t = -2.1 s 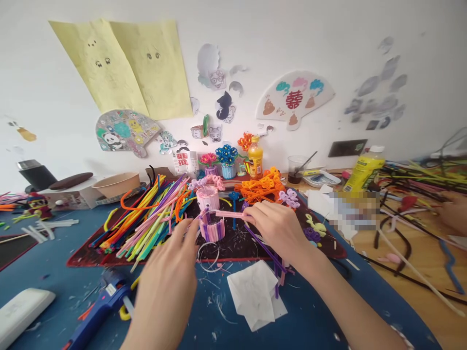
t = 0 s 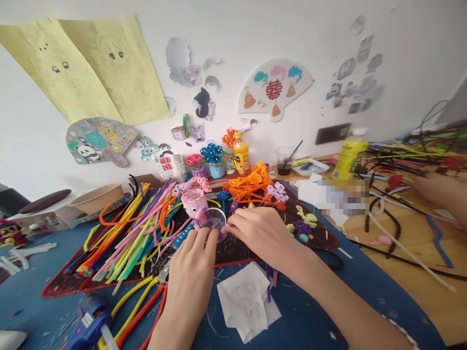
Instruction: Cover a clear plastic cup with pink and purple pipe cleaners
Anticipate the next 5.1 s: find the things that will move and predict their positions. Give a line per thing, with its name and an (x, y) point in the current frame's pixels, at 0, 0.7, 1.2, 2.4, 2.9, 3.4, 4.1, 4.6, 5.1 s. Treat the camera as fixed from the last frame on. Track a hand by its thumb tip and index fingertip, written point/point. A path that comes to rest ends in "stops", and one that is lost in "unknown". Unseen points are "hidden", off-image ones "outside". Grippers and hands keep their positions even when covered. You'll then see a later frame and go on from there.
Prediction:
plastic cup with pink and purple stripes: (212, 225) (221, 248) (213, 258) (204, 255) (201, 253) (201, 252) (206, 261) (202, 261) (201, 253)
folded pink pipe cleaner: (225, 229) (233, 242) (229, 250) (222, 248) (218, 247) (218, 247) (226, 255) (222, 255) (225, 247)
left hand: (201, 248)/(217, 238) (210, 241)/(218, 238) (208, 244)/(218, 244) (202, 236)/(204, 228) (197, 236)/(199, 228) (196, 235)/(198, 227) (205, 241)/(208, 233) (203, 239)/(207, 233) (205, 237)/(202, 216)
right hand: (229, 226)/(234, 230) (221, 232)/(222, 222) (217, 250)/(223, 239) (221, 294)/(206, 221) (216, 284)/(205, 227) (216, 284)/(204, 226) (215, 260)/(227, 251) (218, 280)/(224, 250) (216, 246)/(226, 244)

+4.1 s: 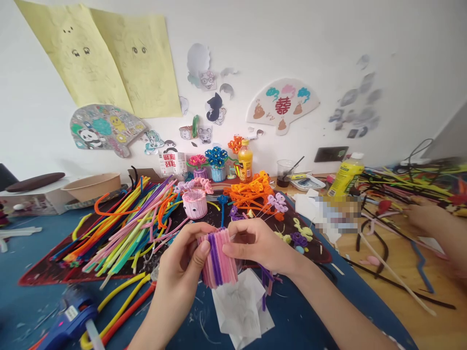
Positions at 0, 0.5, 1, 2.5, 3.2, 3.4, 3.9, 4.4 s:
plastic cup with pink and purple stripes: (219, 259) (215, 258) (215, 249) (201, 240) (196, 236) (198, 237) (204, 244) (209, 247)
folded pink pipe cleaner: (231, 257) (227, 256) (229, 249) (215, 237) (208, 233) (211, 234) (218, 244) (224, 247)
left hand: (211, 241)/(214, 233) (209, 238)/(213, 233) (212, 237)/(207, 216) (196, 229)/(195, 214) (187, 229)/(188, 213) (190, 228)/(188, 213) (197, 231)/(193, 212) (204, 234)/(200, 217)
right hand: (222, 260)/(231, 253) (222, 280)/(228, 252) (225, 246)/(230, 246) (211, 261)/(226, 262) (214, 285)/(215, 276) (211, 259)/(217, 276) (229, 224)/(226, 232) (224, 241)/(217, 225)

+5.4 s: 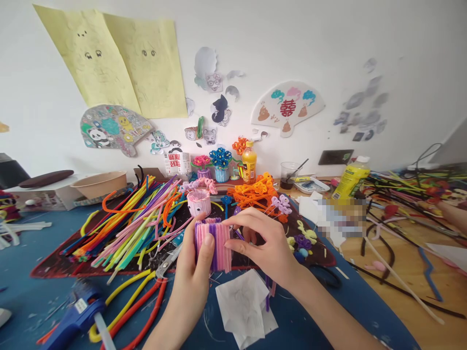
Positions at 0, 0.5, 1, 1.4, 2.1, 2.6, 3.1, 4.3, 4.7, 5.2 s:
plastic cup with pink and purple stripes: (214, 245) (218, 247) (214, 245) (215, 246) (218, 244) (216, 235) (212, 233) stops
purple pipe cleaner: hidden hidden hidden hidden hidden hidden hidden (213, 233) (222, 254) (231, 245)
left hand: (209, 233)/(205, 216) (213, 235)/(208, 217) (207, 233)/(206, 217) (210, 234)/(207, 217) (212, 229)/(220, 223) (227, 238)/(214, 218) (219, 241)/(206, 216) (215, 235)/(217, 232) (219, 239)/(225, 260) (236, 255)/(233, 292)
right hand: (224, 244)/(222, 227) (226, 240)/(231, 243) (222, 280)/(224, 238) (224, 268)/(225, 241) (219, 278)/(229, 247) (231, 253)/(232, 215) (245, 245)/(253, 248) (232, 233)/(232, 232) (239, 228)/(237, 235) (233, 246)/(236, 247)

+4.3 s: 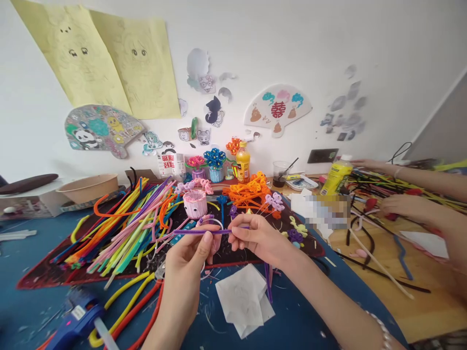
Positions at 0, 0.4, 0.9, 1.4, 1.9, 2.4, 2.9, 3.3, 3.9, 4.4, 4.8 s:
purple pipe cleaner: (213, 231) (222, 250) (231, 241) (231, 245) (232, 247) (229, 243) (230, 234) (230, 233) stops
left hand: (215, 232)/(216, 230) (219, 236)/(225, 256) (236, 250)/(234, 284) (234, 257)/(232, 291) (237, 259)/(236, 293) (234, 248)/(234, 263) (224, 248)/(225, 235) (223, 249)/(225, 235) (223, 246)/(221, 239) stops
right hand: (231, 230)/(230, 230) (238, 224)/(235, 232) (232, 242)/(235, 243) (230, 241)/(227, 245) (229, 240)/(233, 245) (231, 229)/(236, 236) (229, 225)/(236, 238) (231, 223)/(237, 234) (234, 218)/(241, 233) (235, 218)/(241, 231) (237, 217)/(241, 227)

